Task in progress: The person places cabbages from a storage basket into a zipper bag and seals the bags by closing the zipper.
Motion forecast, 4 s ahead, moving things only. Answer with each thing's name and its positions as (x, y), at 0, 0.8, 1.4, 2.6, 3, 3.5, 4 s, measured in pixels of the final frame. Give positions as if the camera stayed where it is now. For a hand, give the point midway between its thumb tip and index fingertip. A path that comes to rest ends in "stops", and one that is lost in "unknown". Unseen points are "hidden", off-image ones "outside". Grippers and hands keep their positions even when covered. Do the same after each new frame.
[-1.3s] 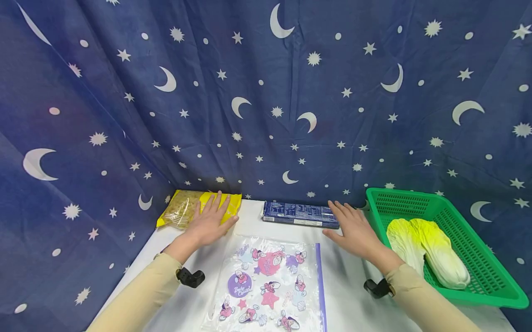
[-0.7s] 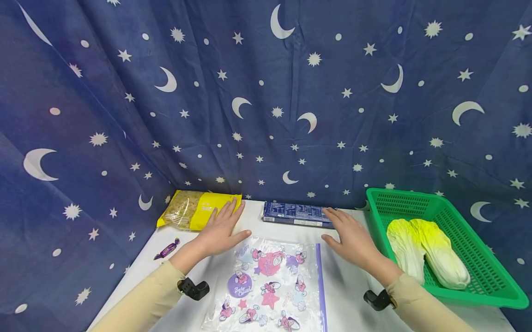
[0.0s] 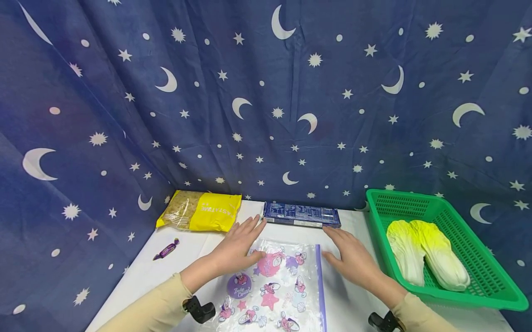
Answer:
left hand: (264, 236) (284, 267) (300, 280) (312, 276) (318, 284) (318, 284) (307, 286)
right hand: (323, 239) (317, 253) (322, 262) (334, 277) (338, 279) (338, 279) (333, 274)

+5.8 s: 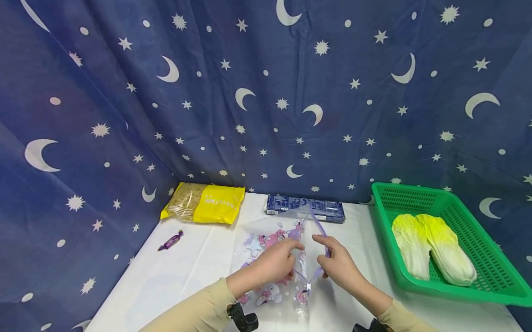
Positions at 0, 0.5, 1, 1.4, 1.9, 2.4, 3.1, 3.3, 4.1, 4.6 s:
clear zipper bag with purple cartoon print: (274, 265) (279, 259) (281, 259) stops
left hand: (297, 251) (287, 235) (283, 237) (285, 239) (284, 231) (290, 232) (293, 236) (292, 237) stops
right hand: (315, 247) (324, 249) (322, 244) (320, 244) (315, 247) (316, 244) (343, 232) (371, 215) (457, 223) (452, 236)

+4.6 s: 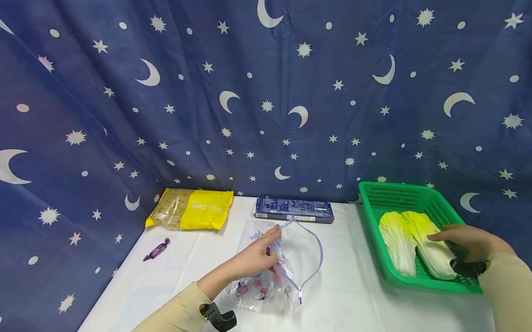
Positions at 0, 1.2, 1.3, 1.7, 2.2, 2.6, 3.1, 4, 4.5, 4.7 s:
yellow-white napa cabbage: (431, 244) (430, 245) (429, 244) (426, 225) (421, 195) (377, 192) (340, 213) (321, 258) stops
right hand: (435, 231) (428, 247) (428, 249) unknown

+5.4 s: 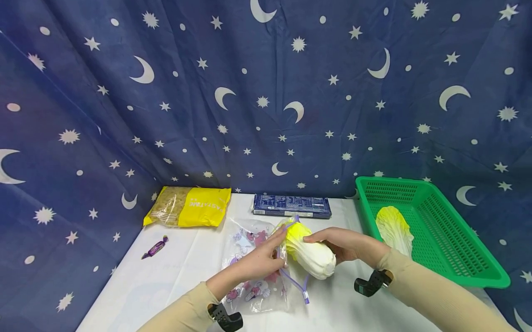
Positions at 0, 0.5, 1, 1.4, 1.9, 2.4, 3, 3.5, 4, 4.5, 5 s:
clear zipper bag with purple cartoon print: (263, 267) (265, 268) (267, 265) (269, 259) (266, 260) (269, 260) (270, 258) (273, 259) (273, 259) (271, 260) (275, 255)
yellow-white napa cabbage: (308, 250) (303, 244) (297, 246) (296, 250) (294, 248) (296, 247) (295, 246) (295, 246) (295, 246) (292, 246) (287, 236)
left hand: (286, 245) (286, 247) (285, 247) (279, 247) (280, 248) (286, 250) (282, 241) (285, 244) (283, 244) (281, 243) (271, 230)
right hand: (304, 244) (303, 234) (298, 237) (297, 243) (297, 246) (295, 243) (297, 246) (298, 245) (308, 234) (309, 253) (306, 235)

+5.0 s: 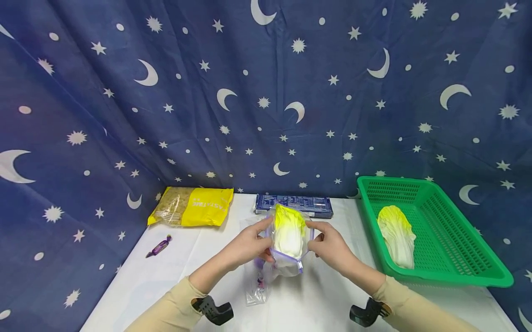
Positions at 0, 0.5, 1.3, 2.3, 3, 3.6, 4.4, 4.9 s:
clear zipper bag with purple cartoon print: (276, 254) (281, 243) (287, 235) (290, 239) (288, 238) (287, 237) stops
yellow-white napa cabbage: (288, 235) (287, 221) (288, 211) (290, 216) (291, 216) (290, 214) stops
left hand: (272, 229) (266, 216) (265, 209) (273, 210) (277, 206) (274, 204) (270, 199) (272, 199)
right hand: (307, 234) (305, 216) (304, 202) (303, 206) (305, 203) (307, 197) stops

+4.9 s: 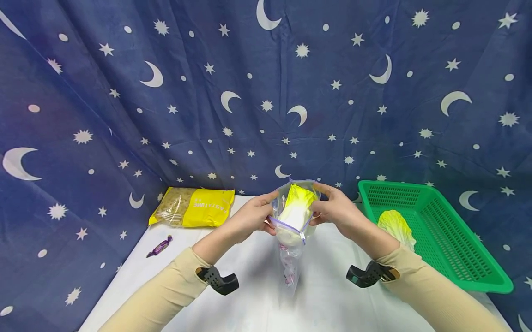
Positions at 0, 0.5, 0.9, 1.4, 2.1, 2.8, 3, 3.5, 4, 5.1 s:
clear zipper bag with purple cartoon print: (290, 235) (277, 231) (288, 235) (294, 240) (289, 235) (283, 239) (280, 242) (272, 244) stops
yellow-white napa cabbage: (293, 213) (288, 211) (292, 213) (296, 215) (292, 213) (289, 221) (291, 226) (292, 237) (291, 238) (283, 228)
left hand: (274, 201) (274, 195) (273, 201) (274, 200) (276, 200) (279, 206) (282, 209) (292, 222) (295, 222) (275, 209)
right hand: (310, 197) (307, 206) (311, 208) (311, 204) (311, 206) (308, 207) (302, 220) (289, 241) (286, 244) (307, 220)

